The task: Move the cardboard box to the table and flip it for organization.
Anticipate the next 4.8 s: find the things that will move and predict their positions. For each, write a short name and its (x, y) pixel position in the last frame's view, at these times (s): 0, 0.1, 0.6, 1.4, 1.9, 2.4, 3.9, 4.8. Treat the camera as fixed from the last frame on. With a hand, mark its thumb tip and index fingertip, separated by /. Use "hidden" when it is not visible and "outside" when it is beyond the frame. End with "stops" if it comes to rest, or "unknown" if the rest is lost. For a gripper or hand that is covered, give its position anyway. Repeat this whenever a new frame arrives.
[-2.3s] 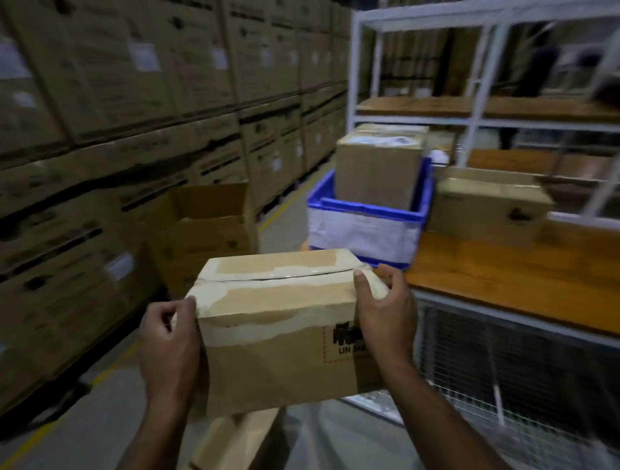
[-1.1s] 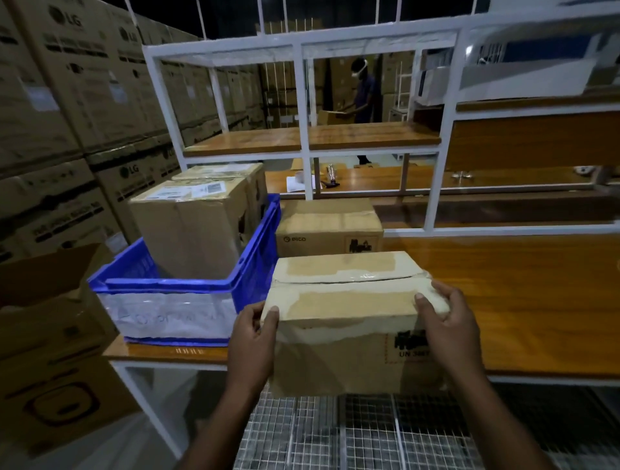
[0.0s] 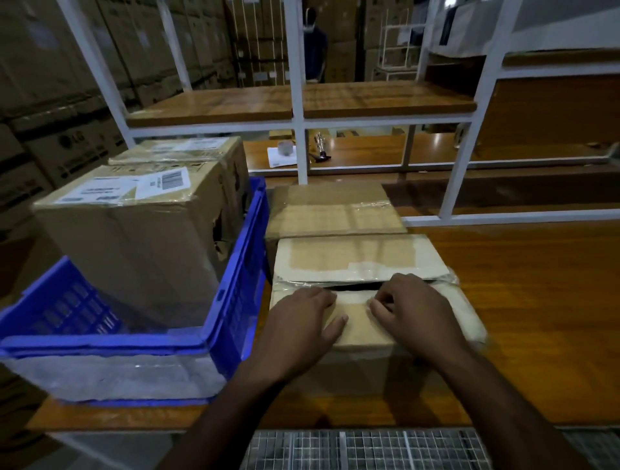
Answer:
cardboard box with pale peeled patches: (363, 305) (367, 302) (370, 305) (361, 314) (376, 303) (369, 312) (358, 308) (371, 315)
left hand: (345, 308)/(339, 290) (347, 305)/(339, 294) (345, 279)/(338, 262) (307, 269)/(277, 264) (277, 242)/(258, 254) (271, 280)/(256, 259) (313, 272)/(301, 235) (306, 281)/(275, 256)
right hand: (368, 296)/(376, 305) (370, 299)/(376, 304) (352, 281)/(358, 254) (399, 262)/(427, 239) (441, 234)/(493, 201) (453, 267)/(466, 261) (386, 258)/(395, 243) (418, 263)/(446, 237)

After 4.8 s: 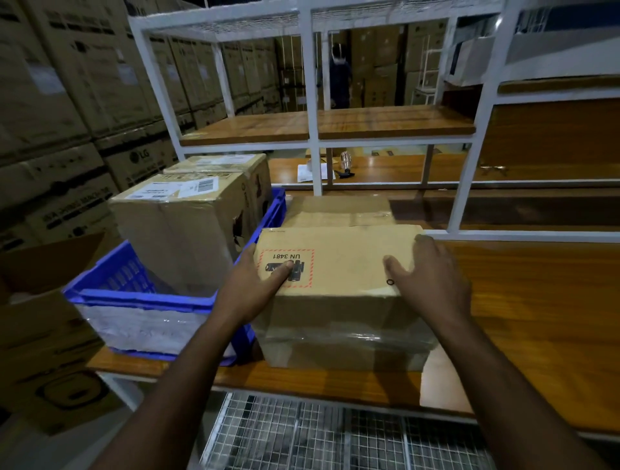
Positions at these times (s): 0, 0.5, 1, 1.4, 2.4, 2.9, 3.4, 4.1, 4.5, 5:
cardboard box with pale peeled patches: (344, 296) (334, 311) (333, 300) (333, 299) (340, 308) (335, 306) (331, 285) (338, 292) stops
left hand: (292, 262)/(273, 243) (273, 315)/(239, 270) (308, 323)/(282, 279) (311, 327)/(292, 281) (318, 274)/(302, 251) (297, 265)/(265, 250) (296, 289)/(238, 239) (327, 292)/(309, 245) (335, 282)/(331, 239) (295, 253)/(283, 228)
right hand: (386, 256)/(416, 238) (388, 306)/(449, 273) (379, 304)/(390, 287) (346, 301)/(344, 301) (343, 270)/(362, 252) (368, 263)/(401, 257) (372, 276)/(444, 226) (335, 272)/(363, 258) (326, 256)/(325, 248) (355, 248)/(371, 240)

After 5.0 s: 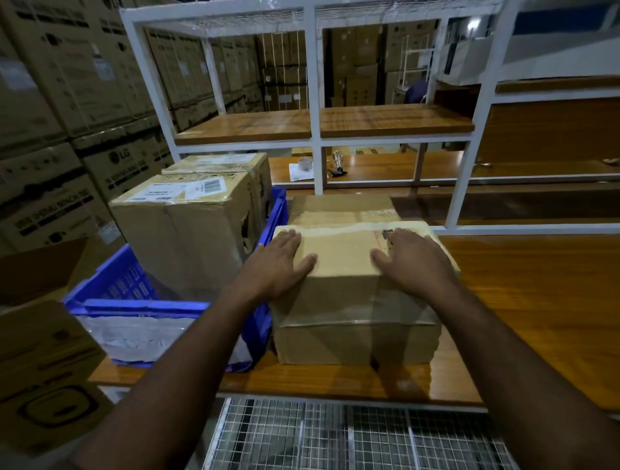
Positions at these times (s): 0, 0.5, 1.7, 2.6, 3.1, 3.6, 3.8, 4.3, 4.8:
cardboard box with pale peeled patches: (356, 291) (356, 291) (377, 268) (347, 279) (344, 279) (347, 279) (343, 279) (345, 277) (369, 247)
left hand: (314, 254)/(298, 228) (311, 254)/(295, 228) (282, 288)/(294, 293) (307, 241)/(305, 229) (328, 231)/(316, 214) (302, 227)/(296, 209) (285, 248)/(276, 220) (302, 328)/(295, 309) (290, 268)/(279, 227)
right hand: (374, 247)/(387, 238) (389, 244)/(408, 232) (424, 225)/(444, 200) (346, 236)/(355, 229) (339, 215)/(349, 215) (368, 205)/(369, 208) (414, 220)/(412, 203) (394, 315)/(400, 295) (461, 223)/(449, 198)

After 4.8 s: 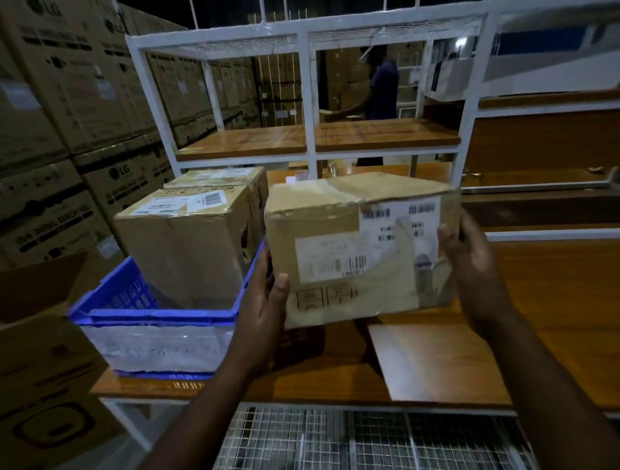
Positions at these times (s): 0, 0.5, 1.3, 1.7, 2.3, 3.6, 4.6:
cardboard box with pale peeled patches: (360, 252) (356, 225) (344, 291) (341, 288) (342, 291) (486, 285) (509, 238)
left hand: (288, 272)/(277, 235) (266, 238)/(267, 207) (307, 257)/(310, 236) (316, 259)/(311, 239) (312, 263)/(302, 241) (409, 297)/(384, 269) (463, 286)/(439, 213)
right hand: (443, 228)/(433, 206) (452, 191)/(452, 159) (372, 245)/(369, 231) (365, 245)/(362, 237) (369, 253)/(373, 235) (579, 291)/(561, 309) (582, 259)/(587, 274)

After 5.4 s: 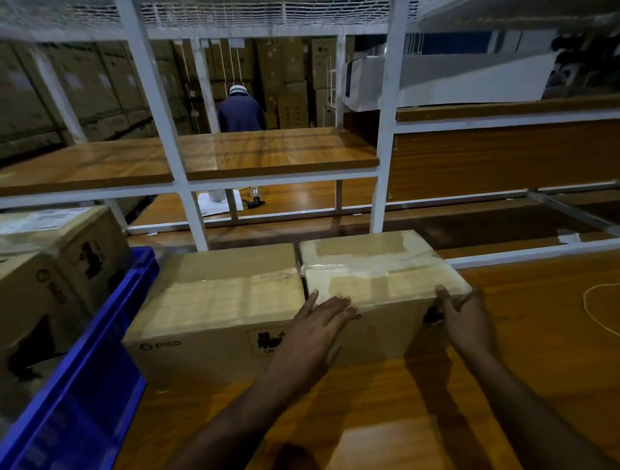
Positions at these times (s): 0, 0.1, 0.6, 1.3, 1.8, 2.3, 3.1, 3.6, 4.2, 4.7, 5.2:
left hand: (344, 344)/(354, 308) (346, 344)/(352, 302) (348, 350)/(345, 293) (272, 448)/(240, 389) outside unknown
right hand: (439, 288)/(465, 285) (440, 289)/(472, 278) (403, 293)/(406, 278) (276, 399)/(264, 372) outside unknown

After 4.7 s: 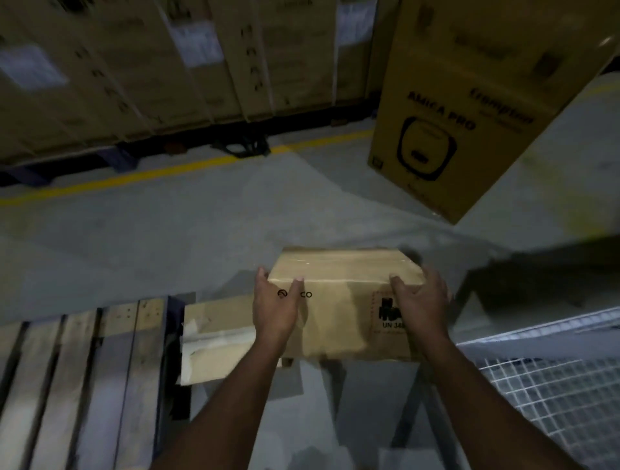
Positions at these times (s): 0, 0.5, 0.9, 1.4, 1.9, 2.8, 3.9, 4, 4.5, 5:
PICO cardboard box with clear tape: (349, 305) (454, 281) hidden hidden hidden hidden hidden hidden hidden hidden

